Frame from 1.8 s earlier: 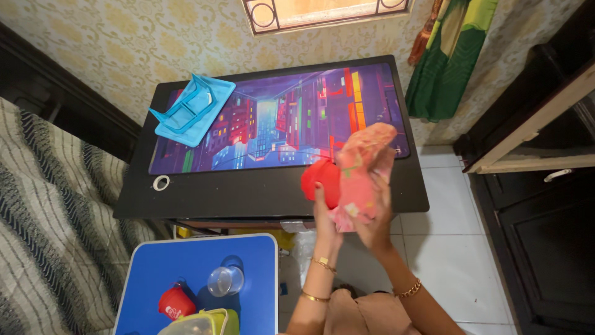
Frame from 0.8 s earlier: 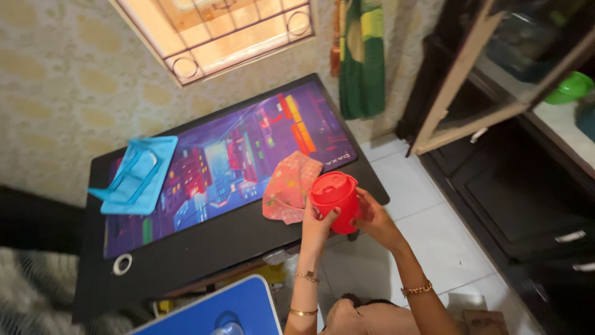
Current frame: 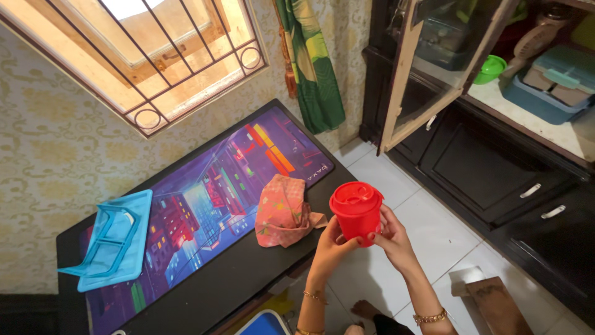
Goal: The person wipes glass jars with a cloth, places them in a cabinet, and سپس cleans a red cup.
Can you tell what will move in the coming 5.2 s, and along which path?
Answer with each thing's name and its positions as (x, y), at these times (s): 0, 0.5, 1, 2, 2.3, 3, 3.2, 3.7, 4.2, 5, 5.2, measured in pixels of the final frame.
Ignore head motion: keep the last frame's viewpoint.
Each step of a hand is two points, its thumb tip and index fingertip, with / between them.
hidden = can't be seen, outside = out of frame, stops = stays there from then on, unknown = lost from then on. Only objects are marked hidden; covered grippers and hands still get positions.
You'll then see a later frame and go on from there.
red lidded plastic cup: (357, 212) (356, 227) (374, 233) (491, 202) (516, 197) (566, 189) (571, 177) (574, 157) (560, 148) (571, 170) (574, 172)
left hand: (362, 240)/(352, 211) (360, 248)/(349, 218) (377, 254)/(367, 220) (493, 221)/(484, 190) (518, 215)/(509, 182) (574, 204)/(560, 170) (573, 195)/(558, 162) (572, 172)/(560, 143) (561, 162)/(549, 135) (572, 182)/(557, 156) (576, 184)/(563, 157)
right hand: (368, 234)/(372, 201) (367, 248)/(371, 214) (383, 256)/(391, 222) (496, 228)/(509, 201) (521, 220)/(533, 196) (568, 214)/(581, 190) (586, 198)/(586, 182) outside outside outside outside

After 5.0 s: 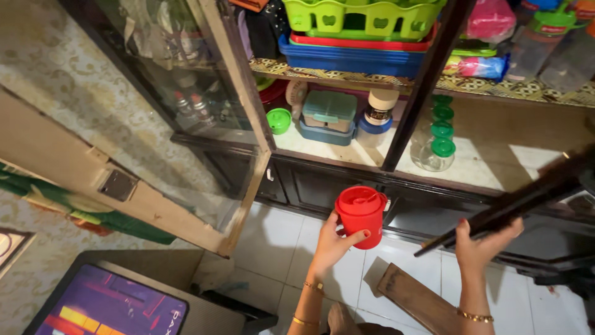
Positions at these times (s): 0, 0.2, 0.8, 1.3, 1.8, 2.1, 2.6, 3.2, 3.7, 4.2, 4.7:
red lidded plastic cup: (362, 216) (364, 217) (380, 208) (417, 190) (454, 181) (467, 184) (461, 157) (461, 113) hidden hidden hidden
dark-framed glass cabinet door with white handle: (530, 200) (537, 223) outside stops
left hand: (366, 232)/(349, 204) (369, 233)/(352, 203) (383, 223)/(369, 194) (420, 206)/(406, 177) (466, 198)/(441, 169) (475, 199)/(453, 171) (459, 170)/(439, 147) (398, 157)/(381, 148) (393, 163)/(379, 154) stops
right hand: (464, 222)/(513, 215) (497, 256)/(553, 259) outside (516, 280)/(523, 275) (460, 217)/(470, 185) (469, 217)/(482, 189) (454, 179)/(469, 158) (461, 118)/(468, 108) (458, 90)/(463, 84) (461, 88)/(466, 82) (467, 100)/(473, 94)

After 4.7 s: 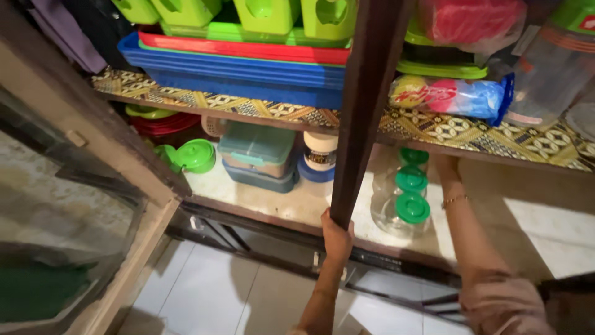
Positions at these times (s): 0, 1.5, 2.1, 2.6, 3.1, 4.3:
dark-framed glass cabinet door with white handle: outside outside outside outside (578, 174) (448, 244)
left hand: (349, 220)/(333, 207) outside/(294, 323) outside outside outside outside
right hand: (443, 137)/(452, 130) outside outside (369, 289)/(416, 295) (357, 193)/(383, 182) (376, 191)/(378, 164)

